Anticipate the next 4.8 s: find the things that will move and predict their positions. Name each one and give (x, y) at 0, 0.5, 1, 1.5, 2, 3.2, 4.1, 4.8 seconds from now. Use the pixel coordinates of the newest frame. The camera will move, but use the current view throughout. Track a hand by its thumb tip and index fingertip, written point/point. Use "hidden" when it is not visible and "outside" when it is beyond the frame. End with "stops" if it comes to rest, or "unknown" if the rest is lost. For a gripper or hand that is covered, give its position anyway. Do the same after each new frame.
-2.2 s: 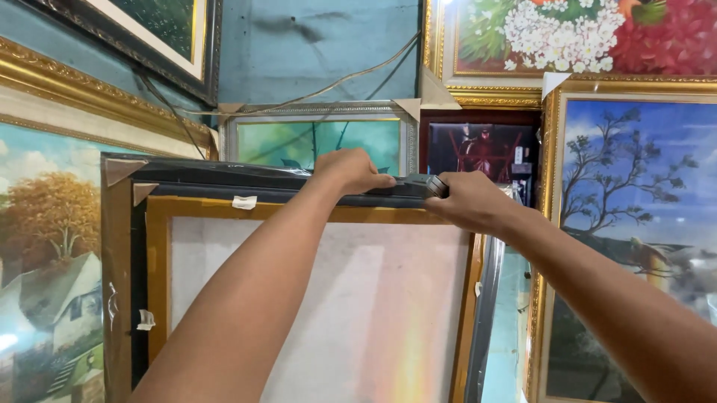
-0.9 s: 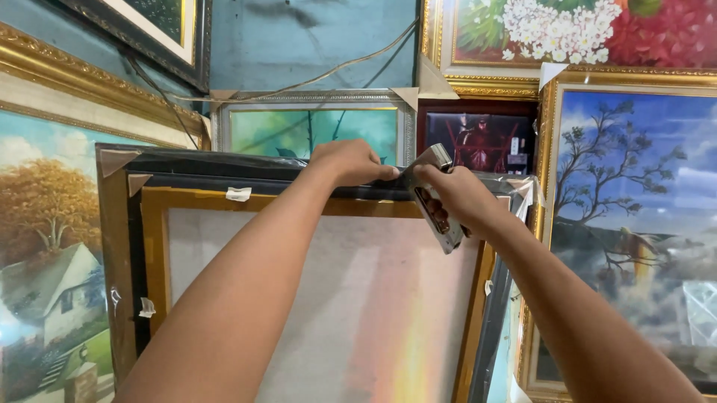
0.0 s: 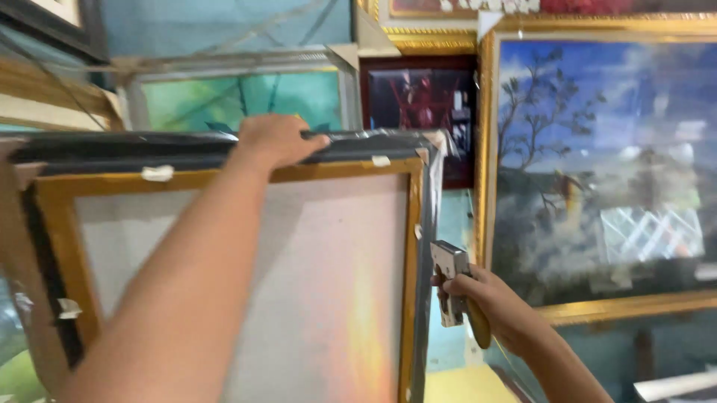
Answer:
black-framed canvas painting in plastic wrap: (241, 291) (253, 281) (266, 271) (278, 260) (271, 266) (266, 268) (270, 271) (281, 271)
metal staple gun: (453, 284) outside outside hidden hidden hidden hidden hidden
right hand: (445, 285)/(432, 284) outside outside/(467, 396) (365, 151)/(363, 138) (350, 153)/(350, 145) (344, 151)/(346, 145) (376, 141)/(380, 127) (418, 149)/(413, 124)

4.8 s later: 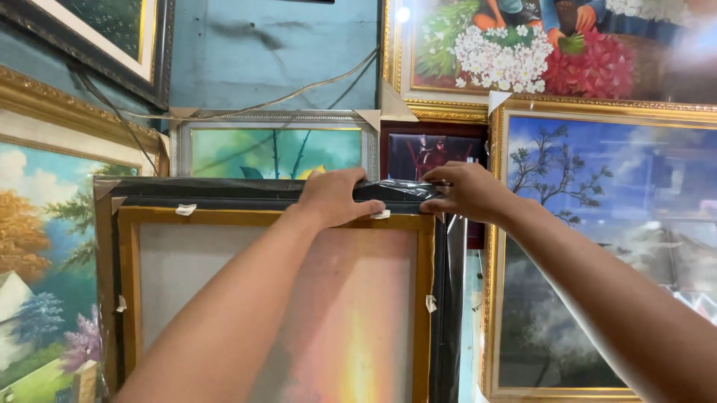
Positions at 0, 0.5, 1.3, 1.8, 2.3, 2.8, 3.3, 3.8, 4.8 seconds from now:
black-framed canvas painting in plastic wrap: (280, 313) (283, 309) (281, 304) (282, 298) (283, 299) (283, 301) (281, 295) (285, 293) (290, 296)
left hand: (381, 205)/(363, 190) (382, 206)/(362, 188) (408, 187)/(410, 176) (415, 181)/(417, 178) (414, 192)/(417, 192) (407, 190)/(411, 178) (409, 183)/(412, 179) (409, 188)/(412, 187) (420, 182)/(413, 195)
right hand: (428, 204)/(424, 180) (496, 190)/(484, 190) (437, 194)/(430, 179) (437, 182)/(436, 174) (438, 193)/(434, 188) (423, 194)/(423, 177) (424, 183)/(421, 175) (427, 187)/(424, 181) (437, 199)/(428, 189)

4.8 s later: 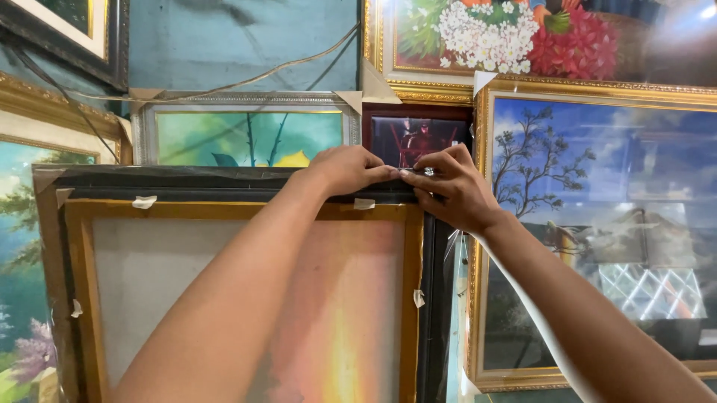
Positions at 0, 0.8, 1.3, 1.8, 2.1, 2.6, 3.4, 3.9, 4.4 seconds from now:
black-framed canvas painting in plastic wrap: (249, 302) (295, 359) (307, 358) (319, 358) (193, 325) (181, 326) (175, 337) (193, 350) (189, 349)
metal staple gun: hidden outside outside outside (540, 259) (413, 171) (462, 284) (420, 207) (375, 204)
left hand: (396, 168)/(389, 183) (441, 260)/(423, 254) unknown
right hand: (416, 187)/(406, 177) outside outside outside (501, 258)/(519, 294) (418, 194)/(446, 205) (458, 274)/(472, 279) (426, 223)/(435, 226) (383, 215)/(411, 217)

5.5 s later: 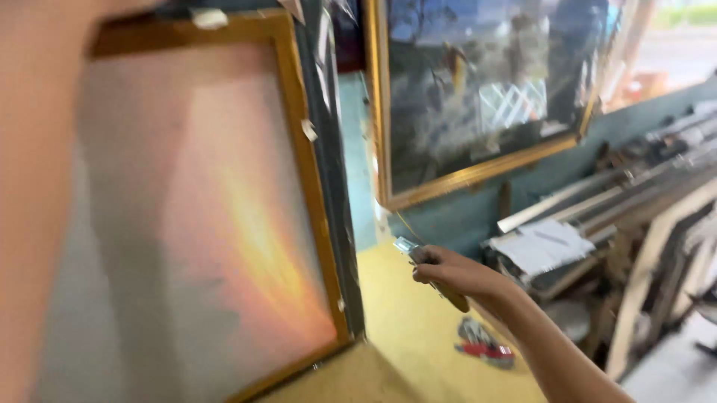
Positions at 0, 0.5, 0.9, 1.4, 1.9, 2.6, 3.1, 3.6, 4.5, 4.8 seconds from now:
black-framed canvas painting in plastic wrap: (196, 207) (161, 197) (126, 186) (69, 169) (72, 198) (45, 204) (47, 199) (41, 207) stops
metal staple gun: (423, 264) (469, 391) outside hidden hidden hidden hidden hidden hidden hidden
right hand: (414, 272)/(425, 276) outside/(470, 402) (451, 341)/(455, 331) (334, 53)/outside outside outside (328, 7)/(303, 6) (289, 14)/outside (281, 9)/outside outside

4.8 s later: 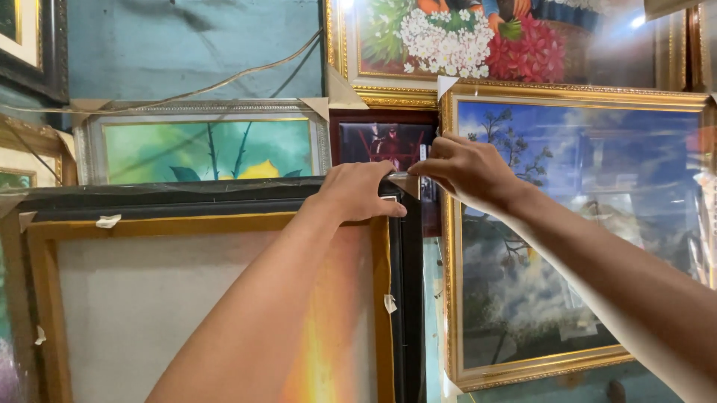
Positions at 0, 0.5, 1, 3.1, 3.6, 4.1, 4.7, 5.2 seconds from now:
black-framed canvas painting in plastic wrap: (213, 311) (221, 308) (212, 311) hidden (235, 320) (211, 326) (212, 332) (210, 344)
metal staple gun: hidden hidden hidden outside (561, 202) (477, 164) (489, 188) (547, 246)
left hand: (402, 210)/(394, 175) (409, 175)/(396, 184) (400, 173)/(401, 180) unknown
right hand: (427, 169)/(415, 170) (432, 178)/(416, 180) (415, 183)/(406, 174) outside (552, 227)/(581, 247) (467, 182)/(499, 190) (471, 199)/(502, 213) (541, 252)/(549, 250)

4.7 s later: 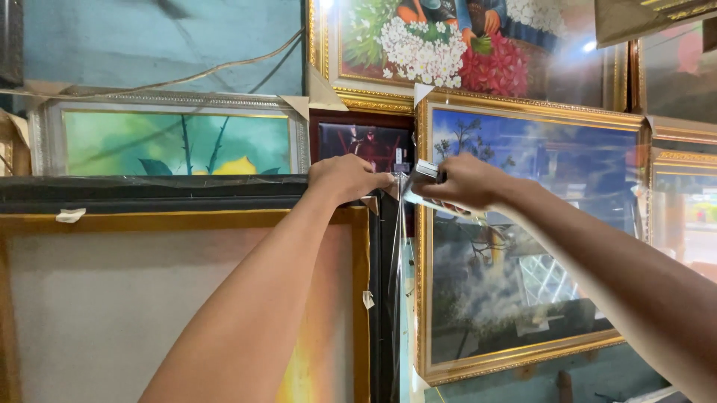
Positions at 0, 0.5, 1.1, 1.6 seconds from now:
black-framed canvas painting in plastic wrap: (188, 305) (183, 318) (193, 330) (208, 333)
metal staple gun: (430, 185) (470, 231) (512, 313) (488, 340)
left hand: (394, 180)/(378, 180) (384, 194)/(367, 179) (324, 226)/(309, 182) (316, 233)/(310, 189)
right hand: (416, 194)/(441, 206) (467, 236)/(475, 236) (510, 313)/(525, 319) (494, 347)/(497, 345)

